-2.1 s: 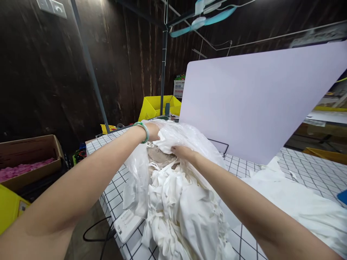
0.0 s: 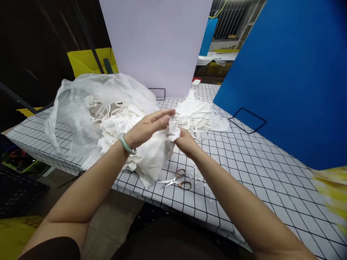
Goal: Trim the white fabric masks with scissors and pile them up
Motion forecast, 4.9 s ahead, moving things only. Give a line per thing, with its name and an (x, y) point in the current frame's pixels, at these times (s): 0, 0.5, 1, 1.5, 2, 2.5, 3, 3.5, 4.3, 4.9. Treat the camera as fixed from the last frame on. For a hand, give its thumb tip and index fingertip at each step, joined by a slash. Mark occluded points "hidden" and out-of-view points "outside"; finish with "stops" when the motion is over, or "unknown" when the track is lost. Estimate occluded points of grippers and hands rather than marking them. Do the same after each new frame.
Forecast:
metal scissors: (178, 181) (178, 181) (178, 181) (179, 187) (183, 194) (193, 184) (168, 170) (181, 169) (200, 185) (207, 193)
white fabric mask: (158, 150) (160, 155) (156, 159) (160, 159) (159, 159) (162, 156) (162, 157) (162, 161) (173, 160) (177, 159)
left hand: (169, 117)/(176, 113) (152, 157)/(154, 147) (136, 152)/(142, 147) (143, 153)/(147, 153) (142, 138)/(145, 141) (150, 156)/(149, 159) (155, 175)/(151, 171) (162, 183)/(162, 193) (195, 170)/(199, 179) (200, 178)/(202, 188)
right hand: (166, 137)/(162, 129) (181, 146)/(175, 138) (180, 152)/(171, 152) (195, 188)/(183, 186) (193, 192)/(189, 192) (194, 183)/(189, 178) (163, 174)/(166, 168) (169, 172)/(175, 168) (194, 192)/(202, 189) (200, 198)/(212, 202)

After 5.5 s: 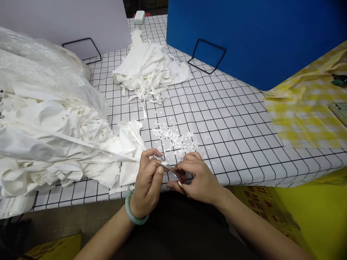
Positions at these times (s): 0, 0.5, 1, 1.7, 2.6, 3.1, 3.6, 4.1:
metal scissors: (173, 170) (184, 170) (203, 159) (136, 158) (167, 166) (174, 171) (174, 171) (185, 172)
white fabric mask: (128, 149) (135, 148) (139, 153) (128, 149) (135, 149) (135, 152) (135, 150) (139, 152)
left hand: (160, 167)/(169, 176) (174, 165)/(180, 174) (138, 169)/(142, 166) (122, 197)/(129, 190) (144, 164)/(154, 177) (157, 167)/(165, 178) (159, 168)/(169, 179) (176, 168)/(183, 180)
right hand: (165, 183)/(183, 181) (176, 178)/(194, 182) (186, 168)/(192, 161) (122, 166)/(128, 160) (154, 181)/(165, 170) (162, 187)/(179, 180) (162, 185)/(182, 183) (176, 176)/(195, 185)

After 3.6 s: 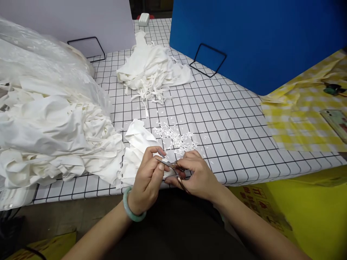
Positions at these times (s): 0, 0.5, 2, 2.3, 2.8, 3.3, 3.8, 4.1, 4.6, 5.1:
metal scissors: (175, 168) (185, 169) (127, 110) (90, 124) (180, 169) (193, 155) (136, 142) (141, 124) (152, 158) (170, 167)
white fabric mask: (137, 147) (138, 149) (145, 63) stops
white fabric mask: hidden hidden hidden (57, 128) (71, 141) hidden (114, 146) (114, 147) (115, 150) (129, 149)
left hand: (161, 163)/(170, 173) (177, 164)/(183, 175) (135, 154)/(144, 151) (114, 165)/(121, 164) (109, 150)/(113, 144) unknown
right hand: (163, 180)/(182, 179) (176, 172)/(194, 182) (124, 117)/(127, 112) (84, 132)/(94, 128) (156, 186)/(169, 182) (166, 167)/(177, 164) (123, 156)/(125, 143) (120, 138)/(130, 133) (132, 179)/(138, 169) (159, 182)/(177, 179)

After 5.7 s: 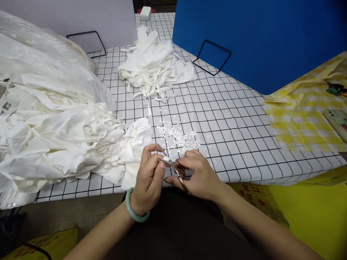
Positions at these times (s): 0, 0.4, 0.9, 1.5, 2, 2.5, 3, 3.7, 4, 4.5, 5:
metal scissors: (175, 167) (182, 166) (208, 165) (168, 152) (211, 166) (176, 160) (156, 144) (150, 148) (147, 171) (170, 172) (172, 172)
white fabric mask: (136, 147) (139, 145) (141, 150) (137, 160) (158, 178) (147, 185) (141, 180) (136, 185) (129, 197) (150, 167) (145, 163)
left hand: (162, 162)/(168, 175) (171, 158)/(178, 169) (191, 184)/(186, 184) (120, 179)/(121, 187) (117, 152)/(128, 136) (126, 145)/(121, 165) (121, 187)/(124, 173) (123, 188)/(137, 190) (118, 164)/(133, 176) (149, 171)/(159, 181) (154, 170)/(165, 179)
right hand: (163, 178)/(184, 178) (171, 173)/(190, 179) (189, 174)/(196, 167) (153, 158)/(160, 151) (182, 183)/(190, 176) (159, 173)/(165, 165) (137, 162)/(142, 153) (129, 166)/(138, 157) (125, 192)/(138, 178) (156, 191)/(177, 184) (158, 189)/(182, 184)

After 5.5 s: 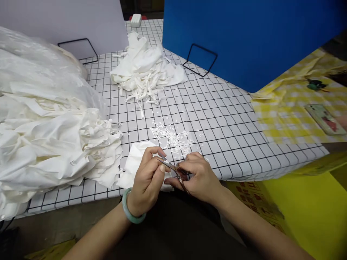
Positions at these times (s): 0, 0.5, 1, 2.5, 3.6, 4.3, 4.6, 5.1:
metal scissors: (176, 170) (203, 167) (145, 154) (83, 145) (146, 145) (150, 136) (154, 146) (163, 171)
white fabric mask: (137, 163) (150, 170) (136, 149) (137, 64) stops
white fabric mask: hidden hidden hidden (58, 161) (102, 180) (108, 163) (105, 165) (97, 162)
left hand: (163, 164)/(170, 174) (136, 165)/(139, 174) (117, 154)/(124, 151) (107, 171)/(108, 181) (127, 209)/(143, 219) (113, 180)/(123, 183) (112, 187)/(126, 195) (138, 178)/(150, 184)
right hand: (163, 182)/(185, 181) (181, 178)/(189, 158) (131, 158)/(134, 155) (79, 155)/(75, 145) (121, 169)/(131, 154) (130, 158)/(137, 150) (135, 161)/(138, 153) (149, 190)/(158, 176)

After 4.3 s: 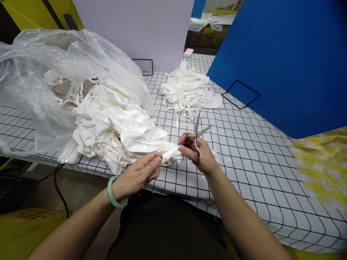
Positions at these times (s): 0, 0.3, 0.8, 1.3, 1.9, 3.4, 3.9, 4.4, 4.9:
metal scissors: (195, 138) (197, 146) (194, 171) (195, 178) (195, 178) hidden hidden (281, 152) (179, 150)
white fabric mask: (157, 147) (158, 147) (154, 142) (159, 141) (161, 140) hidden (255, 201) (183, 179) (155, 176)
left hand: (164, 158)/(165, 165) (165, 161)/(170, 173) (180, 164)/(187, 174) (185, 171)/(188, 181) (189, 170)/(190, 180) (153, 155)/(156, 133) (135, 120)/(145, 120) (112, 123)/(122, 122) (127, 131)/(134, 128)
right hand: (174, 149)/(178, 146) (178, 152)/(181, 148) (180, 181)/(187, 174) (183, 190)/(195, 188) (182, 187)/(202, 191) unknown

